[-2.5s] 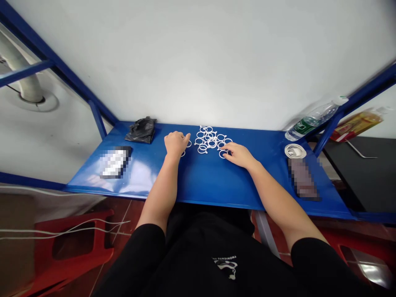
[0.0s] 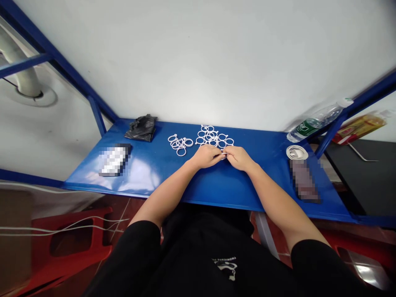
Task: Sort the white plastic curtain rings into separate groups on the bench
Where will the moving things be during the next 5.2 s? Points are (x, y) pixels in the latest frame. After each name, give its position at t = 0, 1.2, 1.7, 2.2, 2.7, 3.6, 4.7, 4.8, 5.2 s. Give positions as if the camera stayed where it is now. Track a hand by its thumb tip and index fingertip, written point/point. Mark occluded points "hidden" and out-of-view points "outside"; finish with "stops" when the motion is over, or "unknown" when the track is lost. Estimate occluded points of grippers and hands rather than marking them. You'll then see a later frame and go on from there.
left hand: (225, 155)/(220, 159) (195, 140)/(188, 143) (220, 152)/(218, 149) (225, 156)/(224, 151) (225, 156)/(224, 156) (188, 133)/(185, 140) (200, 142)/(203, 143) (200, 143)/(203, 143) (211, 144)/(212, 137)
right hand: (227, 154)/(224, 158) (226, 157)/(228, 153) (227, 156)/(229, 156) (226, 153)/(223, 154) (227, 155)/(223, 157) (227, 151)/(221, 146) (226, 152)/(222, 147) (226, 152)/(222, 147) (225, 152)/(219, 143)

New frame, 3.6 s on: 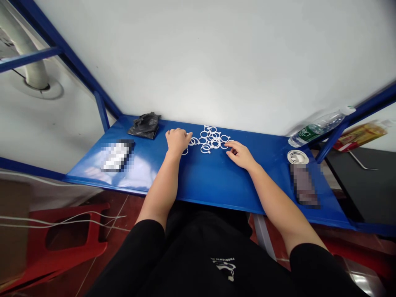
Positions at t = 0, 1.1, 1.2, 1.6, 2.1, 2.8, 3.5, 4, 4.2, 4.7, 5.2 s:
white plastic curtain ring: hidden hidden hidden hidden (225, 152) (225, 151) (222, 153) (196, 131) (192, 135) hidden hidden
left hand: (191, 132)/(187, 139) (202, 142)/(205, 143) (202, 143)/(205, 143) (213, 145)/(214, 137) (225, 155)/(225, 151) (223, 152)/(229, 150) (218, 152)/(221, 153) (192, 133)/(198, 131) (188, 133)/(193, 132) (189, 135)/(191, 134) (214, 153)/(212, 149)
right hand: (228, 152)/(223, 147) (227, 153)/(223, 148) (227, 153)/(223, 148) (227, 153)/(221, 144) (226, 151)/(222, 149) (225, 152)/(223, 153) stops

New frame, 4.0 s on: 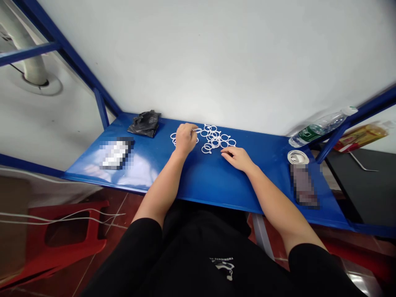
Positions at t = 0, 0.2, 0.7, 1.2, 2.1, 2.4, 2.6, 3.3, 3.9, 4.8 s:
left hand: (192, 132)/(198, 130) (188, 132)/(193, 131) (188, 134)/(191, 133) (213, 152)/(212, 148) (222, 154)/(222, 155) (223, 154)/(223, 155) (221, 156)/(224, 153) (217, 151)/(222, 149) (213, 145)/(221, 143) (225, 151)/(227, 149)
right hand: (223, 153)/(220, 153) (223, 153)/(220, 153) (223, 153)/(220, 153) (224, 153)/(221, 153) (224, 154)/(220, 152) (225, 153)/(221, 154) (226, 152)/(223, 153) (227, 150)/(223, 149) (227, 149)/(226, 147) (222, 154)/(221, 149)

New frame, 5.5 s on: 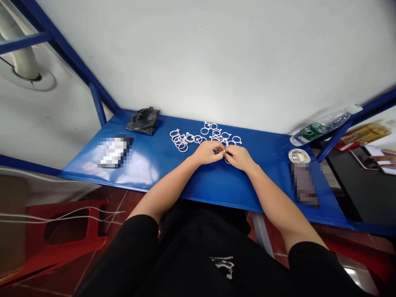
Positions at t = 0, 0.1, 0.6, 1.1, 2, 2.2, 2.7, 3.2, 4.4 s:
white plastic curtain ring: (223, 153) (223, 153) (224, 151) (187, 131) hidden hidden hidden hidden hidden
white plastic curtain ring: (228, 160) (228, 160) (228, 160) (228, 160) (223, 149) (221, 149) (203, 132) hidden hidden
white plastic curtain ring: (236, 140) (236, 140) (236, 140) (236, 140) (236, 140) (236, 140) (236, 140) (237, 140) (227, 152)
left hand: (222, 153)/(223, 152) (221, 153)/(223, 152) (219, 152)/(222, 154) (185, 131)/(190, 129) (219, 149)/(225, 149) (216, 150)/(223, 150) (198, 135)/(204, 133) (199, 134)/(199, 133) (227, 152)/(221, 155)
right hand: (224, 153)/(225, 157) (224, 153)/(225, 157) (222, 152)/(222, 156) (235, 151)/(227, 152) (226, 149)/(224, 149) (224, 151)/(223, 151) (240, 143)/(233, 140) (237, 144)/(236, 143) (229, 152)/(223, 152)

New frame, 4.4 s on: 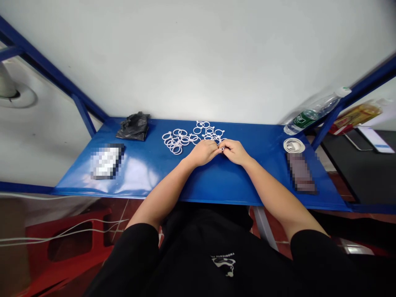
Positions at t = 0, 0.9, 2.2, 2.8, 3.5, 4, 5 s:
white plastic curtain ring: hidden (228, 138) (204, 140) (186, 135) hidden hidden hidden
left hand: (221, 150)/(216, 153) (201, 137)/(200, 137) (199, 140)/(205, 141) (184, 132)/(187, 131) (212, 145)/(212, 149) (215, 148)/(215, 152) (193, 134)/(189, 138)
right hand: (223, 149)/(218, 150) (228, 142)/(226, 142) (219, 148)/(214, 140) (219, 150)/(215, 143) (218, 148)/(216, 140) (223, 149)/(218, 151) (219, 148)/(216, 141)

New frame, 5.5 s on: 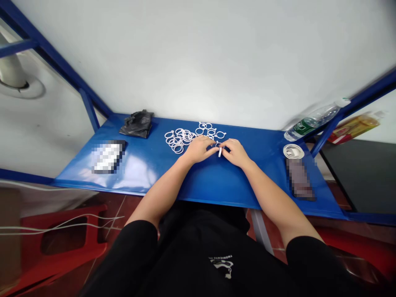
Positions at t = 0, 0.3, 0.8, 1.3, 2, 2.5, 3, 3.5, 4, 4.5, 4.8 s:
white plastic curtain ring: (220, 152) (219, 151) (221, 149) (215, 141) hidden hidden hidden hidden hidden hidden hidden
white plastic curtain ring: (218, 149) (218, 149) (218, 149) (218, 149) (219, 146) (211, 158) (214, 154) (219, 154) (219, 153) (198, 136) hidden
left hand: (216, 146)/(216, 144) (216, 148)/(218, 150) (219, 149)/(218, 153) (213, 143)/(214, 144) (216, 147)/(214, 148) (212, 148)/(215, 148) (209, 152)/(210, 153) (216, 153)/(213, 155) (216, 154)/(215, 156) (198, 138)/(194, 142) (211, 146)/(211, 142)
right hand: (221, 149)/(219, 150) (222, 150)/(219, 150) (223, 149)/(219, 149) (224, 148)/(217, 140) (219, 150)/(218, 152) (215, 156)/(216, 154) (217, 154)/(214, 154) (223, 153)/(217, 156) (224, 152)/(217, 155) (221, 148)/(217, 139) (220, 150)/(216, 142)

